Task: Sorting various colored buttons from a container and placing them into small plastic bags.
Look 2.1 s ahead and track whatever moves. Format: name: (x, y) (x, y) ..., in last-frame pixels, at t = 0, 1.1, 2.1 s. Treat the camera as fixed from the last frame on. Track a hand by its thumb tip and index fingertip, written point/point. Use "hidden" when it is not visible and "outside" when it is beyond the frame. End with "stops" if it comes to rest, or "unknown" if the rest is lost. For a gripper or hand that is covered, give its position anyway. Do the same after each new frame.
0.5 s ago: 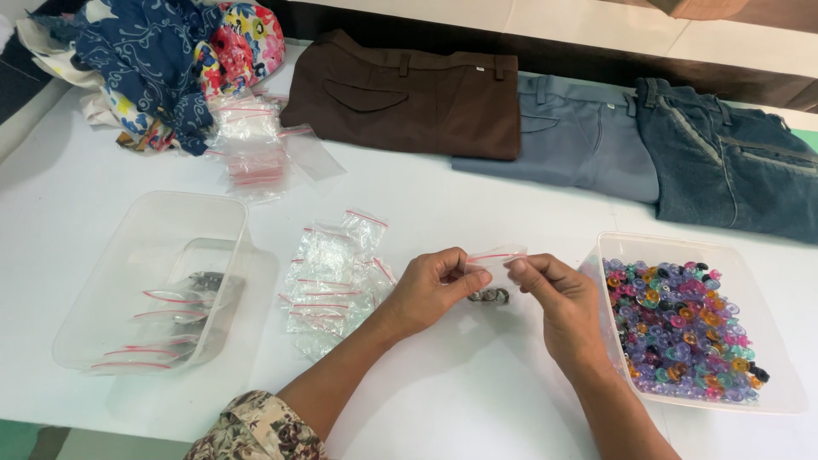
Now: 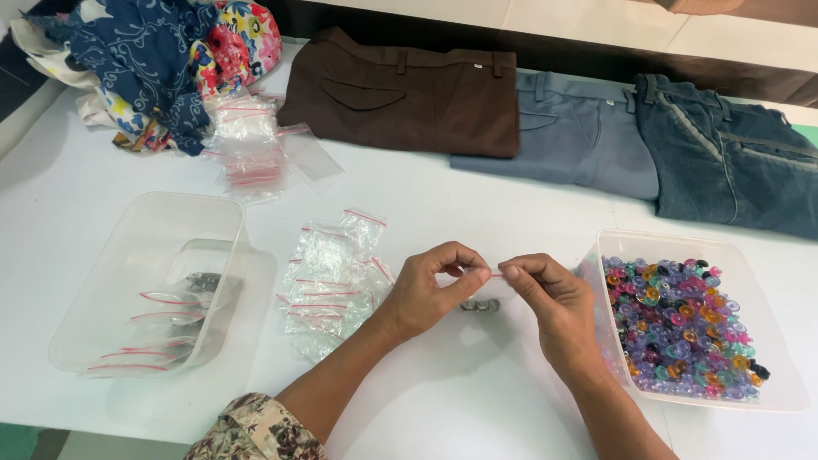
small zip bag with dark buttons: (486, 290) (442, 281) (165, 267)
left hand: (488, 277)/(487, 272) (428, 269)/(433, 238) (149, 312)/(163, 306)
right hand: (508, 266)/(501, 267) (463, 281)/(453, 275) (169, 259)/(187, 262)

